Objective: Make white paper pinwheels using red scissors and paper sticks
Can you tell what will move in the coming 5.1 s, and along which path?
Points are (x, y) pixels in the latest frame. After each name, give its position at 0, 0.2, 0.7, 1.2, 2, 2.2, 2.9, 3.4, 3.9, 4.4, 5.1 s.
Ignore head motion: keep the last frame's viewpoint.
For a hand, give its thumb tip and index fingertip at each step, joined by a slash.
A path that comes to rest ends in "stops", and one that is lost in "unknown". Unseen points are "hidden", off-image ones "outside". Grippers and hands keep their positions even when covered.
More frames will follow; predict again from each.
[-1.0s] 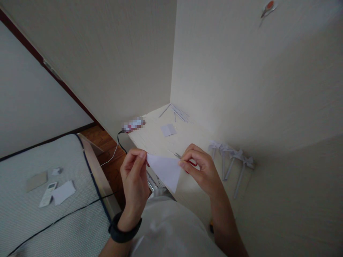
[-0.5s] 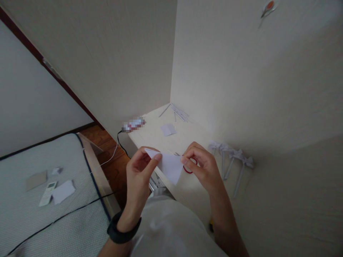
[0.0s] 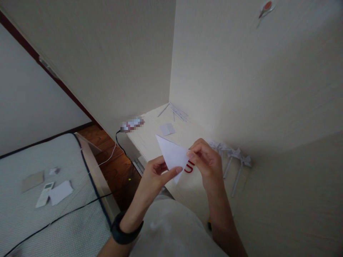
folded white paper triangle: (174, 156) (177, 153) (179, 151) (181, 151) (171, 162) (170, 164) (171, 164) (171, 166) (169, 166) (178, 158) (178, 144)
left hand: (184, 168)/(182, 162) (185, 167)/(182, 168) (187, 171)/(181, 172) (185, 170)/(182, 179) (170, 162)/(166, 165) (167, 158)/(163, 166) (163, 156)/(160, 155) (160, 155)/(159, 153) (158, 153)/(158, 148) (187, 175)/(181, 172) (167, 157)/(166, 164)
right hand: (187, 151)/(191, 161) (191, 149)/(194, 159) (194, 147)/(197, 158) (196, 147)/(200, 158) (183, 155)/(188, 165) (184, 155)/(188, 164) (183, 156)/(188, 166) (181, 159)/(186, 168) (180, 159)/(185, 168) (192, 151)/(194, 161) (188, 152)/(193, 162)

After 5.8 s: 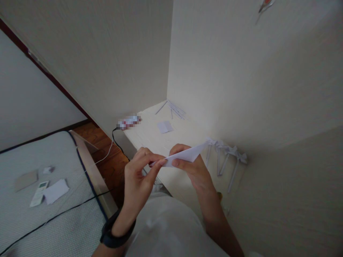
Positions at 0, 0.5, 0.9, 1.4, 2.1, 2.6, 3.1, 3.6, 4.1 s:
folded white paper triangle: (183, 155) (186, 154) (178, 161) (177, 159) (174, 162) (162, 156) (158, 151) (157, 148) (170, 154)
red-handled scissors: (185, 160) (185, 160) (185, 160) (185, 160) (185, 160) (182, 159) (181, 153) (180, 146) (213, 139)
left hand: (166, 159)/(167, 164) (168, 160)/(169, 165) (165, 162)/(167, 167) (159, 156)/(161, 159) (181, 168)/(175, 178) (171, 163)/(170, 166) (167, 162)/(164, 164) (168, 159)/(164, 164) (181, 164)/(176, 167)
right hand: (170, 161)/(173, 158) (174, 154)/(180, 157) (190, 147)/(192, 149) (195, 140)/(197, 146) (188, 139)/(187, 145) (181, 154)/(182, 151) unknown

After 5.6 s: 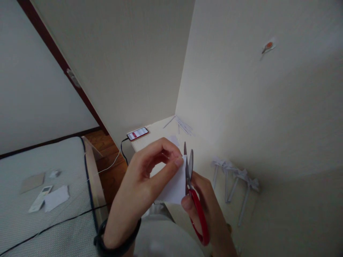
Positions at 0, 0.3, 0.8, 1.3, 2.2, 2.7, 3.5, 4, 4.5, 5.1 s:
folded white paper triangle: (174, 186) (173, 193) (174, 194) (174, 194) (174, 194) (174, 194) (174, 194) (173, 191) (173, 187) (173, 184)
red-handled scissors: (191, 192) (190, 192) (191, 189) (190, 189) (190, 189) (190, 189) (190, 188) (199, 180) (206, 181) (202, 185)
left hand: (184, 156)/(183, 164) (182, 160)/(179, 169) (180, 159)/(180, 168) (182, 159)/(179, 169) (180, 160)/(177, 170) (180, 160)/(176, 169) (179, 160)/(177, 169) (176, 154)/(175, 162) (184, 162)/(180, 164) (180, 159)/(188, 155)
right hand: (182, 198)/(173, 191) (181, 202)/(177, 199) (177, 195)/(173, 185) (176, 195)/(171, 187) (177, 193)/(172, 194) (178, 192)/(173, 196) (173, 189)/(173, 193) (186, 186)/(184, 191) (180, 185)/(193, 192) (195, 191)/(185, 189)

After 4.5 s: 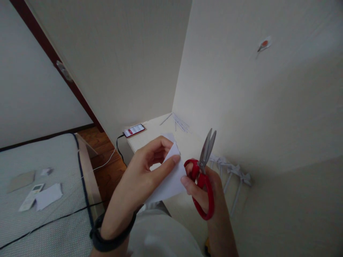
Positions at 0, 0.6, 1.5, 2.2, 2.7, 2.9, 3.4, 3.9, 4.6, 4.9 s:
folded white paper triangle: (170, 178) (169, 174) (168, 172) (172, 178) (172, 179) stops
red-handled scissors: (202, 173) (198, 177) (189, 179) (190, 179) (188, 181) (188, 181) (188, 180) (188, 180) (192, 175) (194, 172)
left hand: (181, 155)/(177, 157) (177, 151)/(184, 148) (168, 149)/(171, 151) (175, 155)/(172, 166) (174, 157)/(169, 168) (173, 156)/(169, 167) (174, 155)/(168, 166) (174, 156)/(167, 166) (173, 155)/(167, 164) (173, 152)/(167, 160)
right hand: (177, 177)/(189, 183) (191, 182)/(181, 181) (176, 185)/(176, 182) (178, 183)/(173, 174) (181, 186)/(171, 172) (181, 186)/(171, 173) (183, 186)/(168, 187) (180, 186)/(172, 197) (188, 181)/(183, 193) (200, 199)/(181, 182)

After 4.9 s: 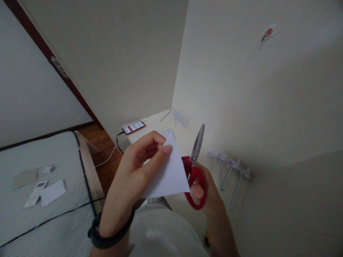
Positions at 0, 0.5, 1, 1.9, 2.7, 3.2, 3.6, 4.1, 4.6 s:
folded white paper triangle: (169, 175) (164, 175) (176, 154) (157, 133) (155, 135) stops
red-handled scissors: (193, 166) (207, 168) (222, 164) (184, 177) (182, 177) (182, 176) stops
left hand: (171, 146)/(165, 155) (167, 142)/(163, 152) (189, 170)/(185, 172) (174, 149)/(172, 162) (173, 148)/(169, 142) (171, 148)/(169, 152) (172, 148)/(163, 162) (172, 148)/(162, 163) (171, 148)/(162, 166)
right hand: (200, 193)/(180, 177) (181, 173)/(187, 181) (192, 160)/(193, 171) (184, 196)/(167, 196) (179, 190)/(170, 193) (180, 189)/(172, 196) (179, 187)/(172, 198) (177, 188)/(173, 197) (175, 187)/(173, 194)

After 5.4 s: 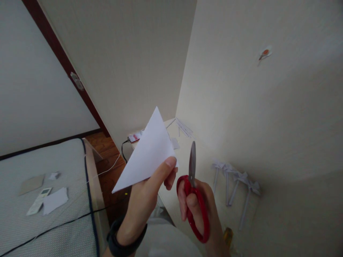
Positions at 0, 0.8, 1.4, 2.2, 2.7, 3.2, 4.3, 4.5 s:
folded white paper triangle: (150, 153) (179, 174) (165, 165) (158, 163) (160, 164) (167, 165) (174, 167) (175, 167)
red-handled scissors: (192, 187) (217, 171) (207, 181) (188, 192) (186, 201) (189, 191) (192, 186) (192, 185)
right hand: (187, 194)/(183, 205) (193, 173)/(199, 182) (197, 185)/(193, 189) (189, 211)/(181, 213) (189, 220)/(178, 216) (187, 201)/(178, 211) (187, 189)/(182, 208) (187, 190)/(183, 210)

